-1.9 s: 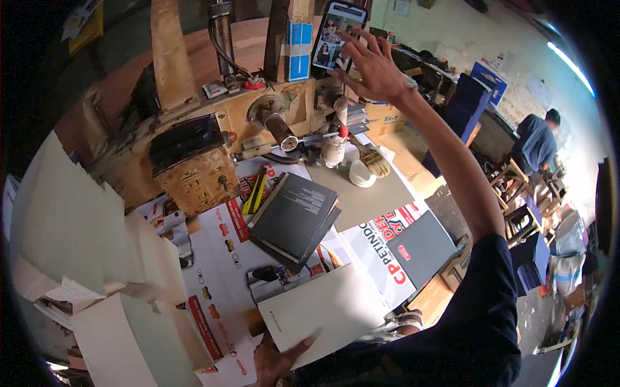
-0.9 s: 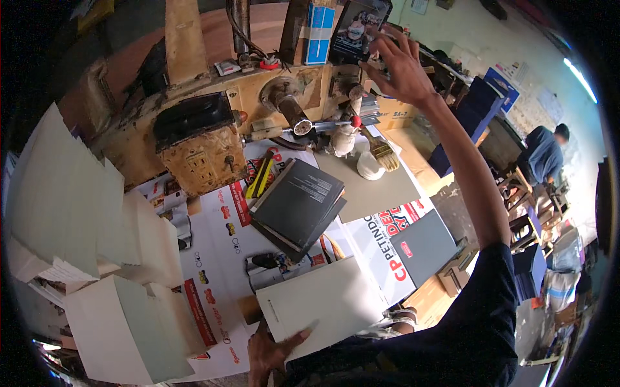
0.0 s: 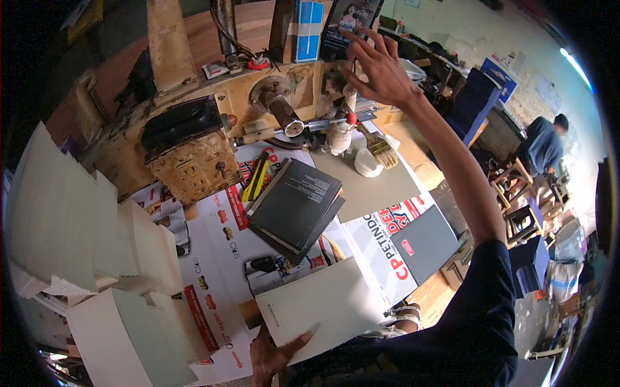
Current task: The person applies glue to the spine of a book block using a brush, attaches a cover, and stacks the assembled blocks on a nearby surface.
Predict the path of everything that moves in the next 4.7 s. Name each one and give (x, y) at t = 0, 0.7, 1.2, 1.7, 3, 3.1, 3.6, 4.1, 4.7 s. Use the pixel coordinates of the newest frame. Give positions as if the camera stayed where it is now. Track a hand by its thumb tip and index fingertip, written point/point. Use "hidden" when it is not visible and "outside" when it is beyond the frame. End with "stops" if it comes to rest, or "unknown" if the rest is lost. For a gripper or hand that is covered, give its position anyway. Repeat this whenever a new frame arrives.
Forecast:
right hand: (347, 68)/(355, 56) (369, 32)/(371, 24) (363, 38)/(370, 26) (368, 29)/(378, 12) (370, 29)/(375, 11) (368, 31)/(373, 12) (361, 33)/(367, 19) (363, 29)/(368, 10) (377, 66)/(381, 52)

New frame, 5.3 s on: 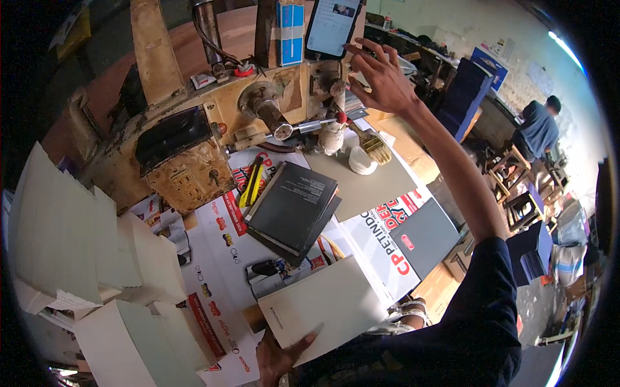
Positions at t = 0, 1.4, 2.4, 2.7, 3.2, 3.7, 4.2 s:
thick stack of cream paper book blocks: (322, 309) (322, 309) (312, 326) (316, 313) (308, 311) (309, 300) (316, 304)
left hand: (314, 335)/(288, 321) (317, 334)/(295, 320) (291, 351)/(280, 333) (287, 350)/(278, 328) (282, 322)/(266, 304) (287, 327)/(270, 307) (295, 327)/(280, 305)
right hand: (353, 80)/(353, 60) (353, 80)/(359, 71) (377, 325)/(352, 332) (363, 349)/(354, 308) (350, 309)/(353, 282) (349, 306)/(348, 268) (348, 313)/(349, 274)

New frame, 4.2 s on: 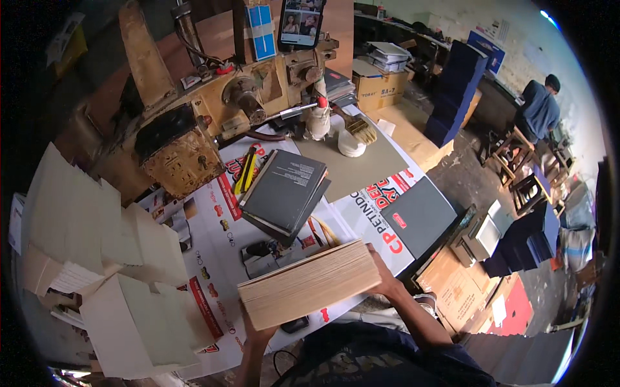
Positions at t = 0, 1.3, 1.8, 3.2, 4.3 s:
thick stack of cream paper book blocks: (309, 284) (306, 275) (312, 281) (319, 269) (318, 287)
left hand: (289, 308)/(275, 288) (289, 318)/(236, 259) (304, 305)/(273, 272) (316, 301)/(276, 269) (304, 307)/(275, 281)
right hand: (341, 294)/(340, 254) (325, 305)/(330, 249) (332, 293)/(331, 252) (306, 51)/(302, 28) (338, 298)/(342, 251)

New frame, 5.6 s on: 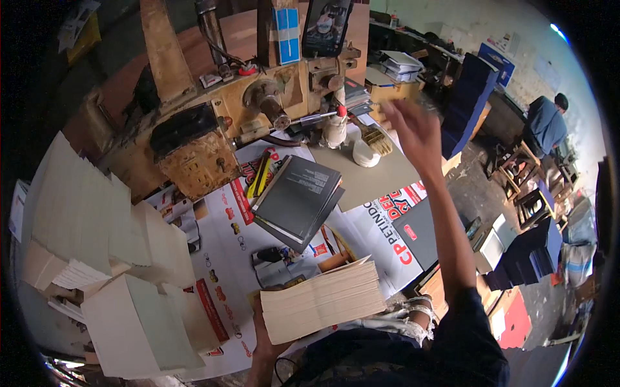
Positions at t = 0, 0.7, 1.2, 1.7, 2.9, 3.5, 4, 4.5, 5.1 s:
right hand: (388, 109)/(386, 105) (342, 32)/(347, 29) (354, 34)/(361, 26) (355, 58)/(354, 44) (350, 64)/(350, 51) (350, 67)/(353, 50) (351, 68)/(353, 48) (349, 68)/(350, 48) (357, 55)/(358, 40)

